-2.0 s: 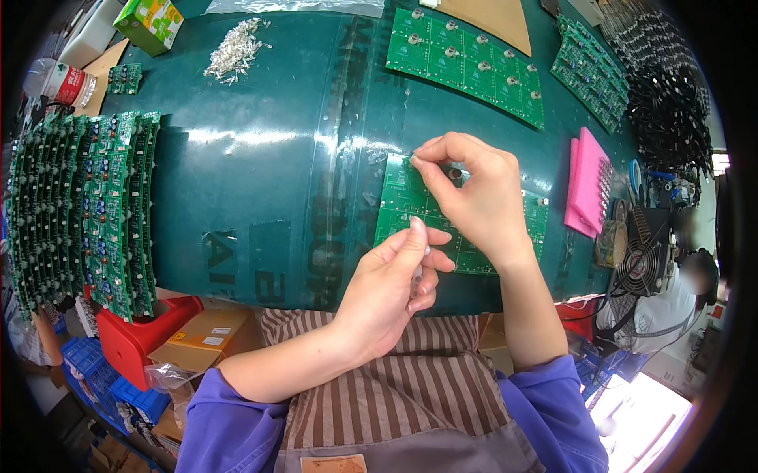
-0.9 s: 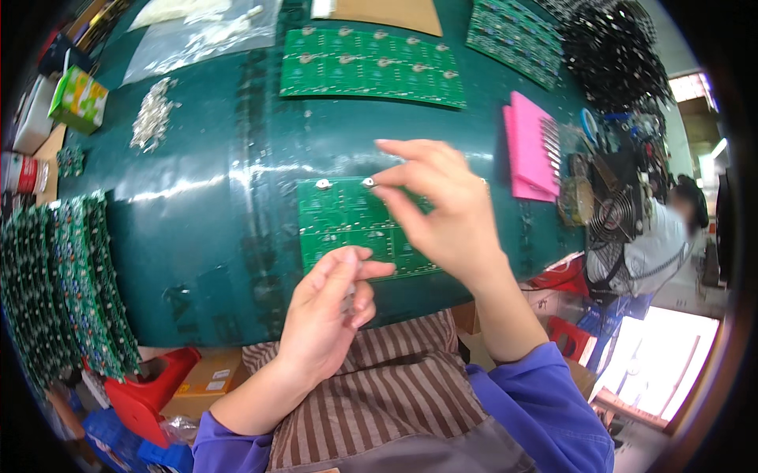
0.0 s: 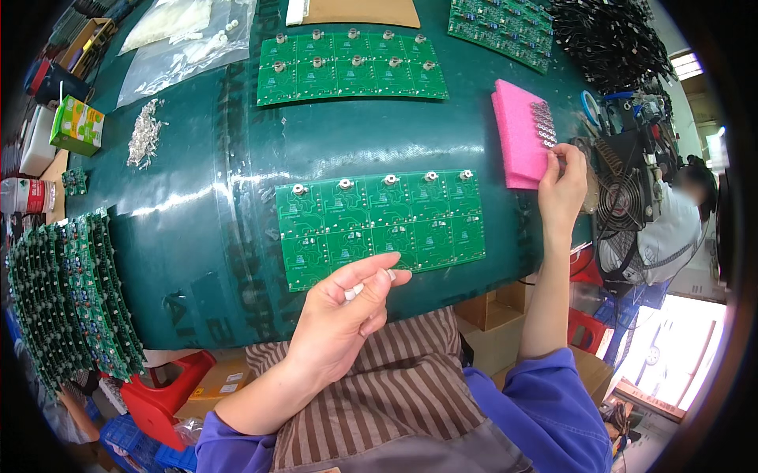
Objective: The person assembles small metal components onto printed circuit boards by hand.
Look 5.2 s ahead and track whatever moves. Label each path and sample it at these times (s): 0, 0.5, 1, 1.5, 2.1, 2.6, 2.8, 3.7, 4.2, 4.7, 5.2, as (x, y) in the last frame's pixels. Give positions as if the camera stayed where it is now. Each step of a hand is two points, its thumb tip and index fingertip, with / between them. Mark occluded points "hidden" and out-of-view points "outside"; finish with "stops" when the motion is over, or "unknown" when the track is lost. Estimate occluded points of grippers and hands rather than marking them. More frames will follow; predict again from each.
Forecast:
handful of white plastic spacers: (355, 291) (359, 293) (341, 296) (357, 330) (360, 342) (363, 352) (358, 345) (335, 308) (360, 329) (361, 334) (358, 340)
small metal component: (553, 149) (415, 272) (382, 277) (311, 236) (309, 241) stops
small metal component: hidden hidden hidden hidden hidden hidden (552, 144) (381, 289) (360, 228) stops
left hand: (379, 269)/(394, 259) (384, 270)/(406, 255) (367, 272)/(384, 255) (350, 287)/(378, 280) (354, 297)/(382, 295) (371, 304)/(395, 297) (376, 301)/(399, 298) (364, 291)/(380, 273) (355, 292)/(382, 279) (354, 288)/(376, 290) (361, 292)/(386, 293)
right hand: (555, 154)/(558, 151) (427, 273)/(433, 265) (389, 282)/(393, 273) (325, 230)/(327, 222) (329, 236)/(327, 229) (543, 134)/(548, 132) (543, 132)/(548, 132) (387, 292)/(391, 284) (373, 225)/(377, 219) (371, 224)/(373, 219) (371, 231)/(373, 227)

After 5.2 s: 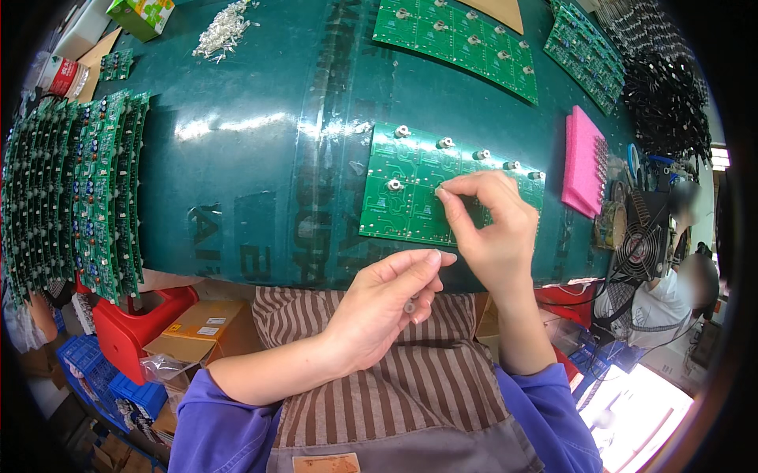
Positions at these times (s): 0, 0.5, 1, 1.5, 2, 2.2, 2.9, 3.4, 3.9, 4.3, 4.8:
handful of white plastic spacers: (410, 305) (405, 295) (434, 308) (425, 272) (422, 275) (416, 273) (423, 304) (422, 303) (421, 303) (427, 290) hidden
small metal component: hidden hidden hidden (550, 216) (486, 259) (477, 260) (480, 198) stops
left hand: (430, 255)/(448, 263) (433, 267)/(440, 270) (463, 272)/(474, 274) (462, 255)/(475, 250) (463, 258)/(473, 246) (460, 259)/(468, 243) (442, 256)/(458, 254) (443, 252)/(461, 269) (445, 265)/(453, 258) (445, 252)/(450, 257) (471, 237)/(464, 226)
right hand: (450, 197)/(456, 194) (566, 181)/(572, 179) (598, 175)/(601, 175) (551, 223)/(559, 213) (486, 266)/(490, 255) (477, 267)/(480, 258) (488, 202)/(488, 192) (483, 211)/(490, 206) (599, 185)/(605, 184) (595, 179)/(598, 175) (506, 256)/(510, 253)

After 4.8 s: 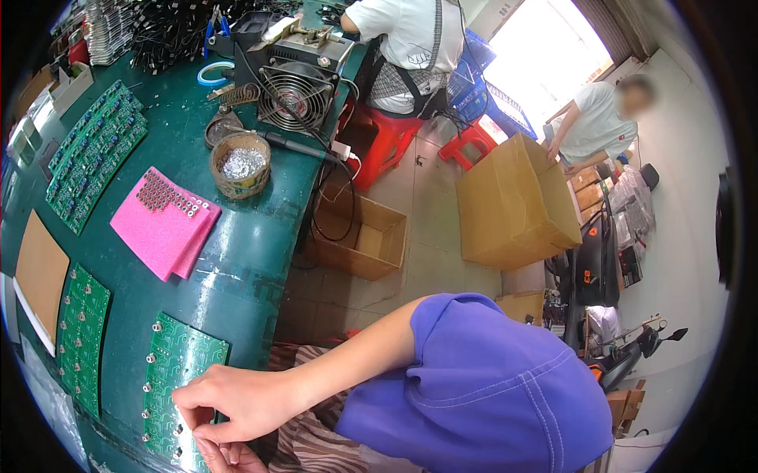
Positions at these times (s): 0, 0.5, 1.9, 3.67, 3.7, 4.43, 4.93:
handful of white plastic spacers: hidden hidden (256, 452) (244, 438) (242, 437) (226, 438) hidden
small metal component: hidden hidden hidden (181, 230) (176, 255) (211, 420) (183, 340)
left hand: (195, 439)/(198, 418) (200, 447)/(193, 415) (222, 432)/(233, 416) (238, 423)/(241, 406) (237, 422)/(239, 404) (224, 422)/(223, 406) (209, 424)/(233, 430)
right hand: (200, 431)/(200, 421) (207, 442)/(207, 431) (189, 357)/(186, 355) (199, 219)/(200, 213) (195, 244)/(196, 242) (232, 408)/(222, 409) (195, 319)/(191, 317)

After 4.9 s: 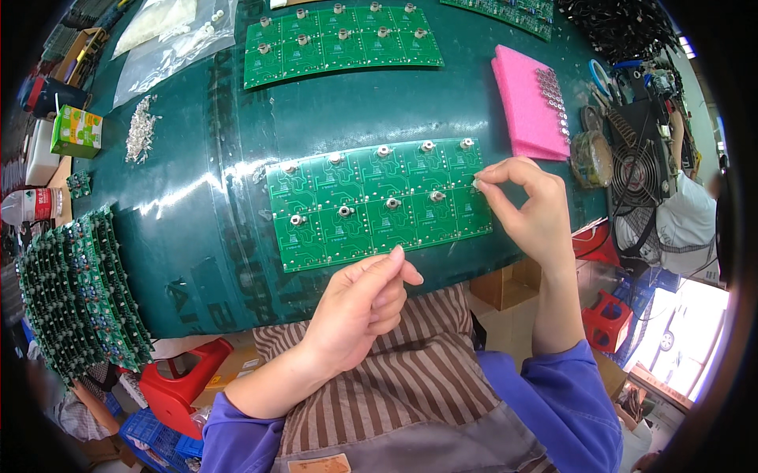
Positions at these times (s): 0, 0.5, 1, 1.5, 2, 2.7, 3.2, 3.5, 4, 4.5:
green circuit board panel: (383, 203) (383, 203) (383, 203) (383, 203) (383, 203) (361, 117) (359, 95) (359, 90) (351, 89) (351, 89)
green circuit board panel: (343, 41) (343, 41) (343, 41) (343, 41) (343, 41) (343, 41) (336, 22) stops
green circuit board panel: hidden hidden hidden hidden hidden outside outside outside (510, 8) (515, 19)
small metal component: (476, 182) (476, 184) (475, 185) (475, 188) (474, 190) (445, 80) stops
right hand: (491, 184)/(493, 179) (490, 185)/(492, 183) (490, 187)/(491, 182) (488, 191)/(491, 186) (489, 194)/(494, 184) (501, 3)/outside outside (537, 6)/outside (543, 21)/(544, 7) (548, 35)/(550, 22)

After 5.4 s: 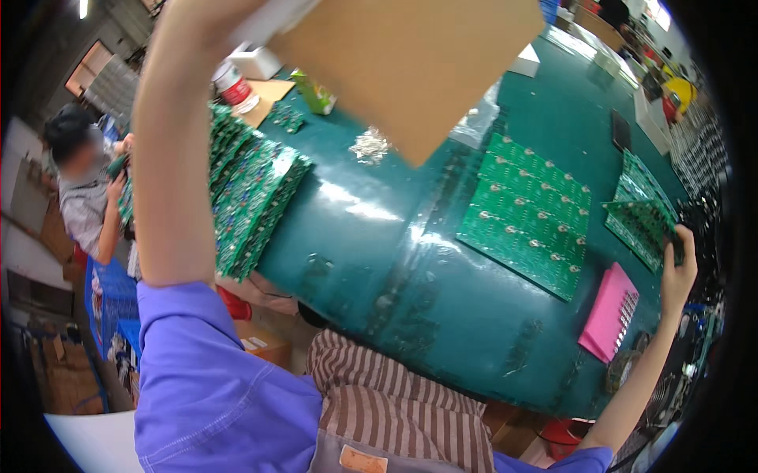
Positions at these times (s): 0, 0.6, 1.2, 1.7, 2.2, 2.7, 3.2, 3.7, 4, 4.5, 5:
green circuit board panel: (642, 231) (481, 314) (465, 321) stops
brown board with white edge: (397, 53) (246, 285) (333, 292) (331, 290) (331, 290) (331, 290) (331, 290) (331, 290) (331, 290) (320, 266) (198, 195)
short stack of populated circuit boards: (261, 207) (261, 207) (261, 207) (247, 219) (176, 186) (140, 145) (140, 142) (136, 153) stops
left hand: outside (252, 290)/(233, 289) (284, 297)/(280, 298) (241, 265)/(249, 292) (153, 251)/(183, 259) (107, 181)/(117, 217) (99, 189)/(121, 224) (108, 191)/(115, 229) (174, 272)/(184, 292) (246, 309)/(253, 310) (136, 247)/(142, 246)
right hand: (671, 244)/(676, 229) (480, 363)/(487, 349) (276, 157)/(304, 131) (275, 176)/(303, 152) (225, 94)/(271, 65) (163, 94)/(195, 86) (157, 88)/(190, 80) (168, 103)/(196, 85) (293, 159)/(289, 125) (491, 380)/(525, 318) (489, 368)/(520, 315)

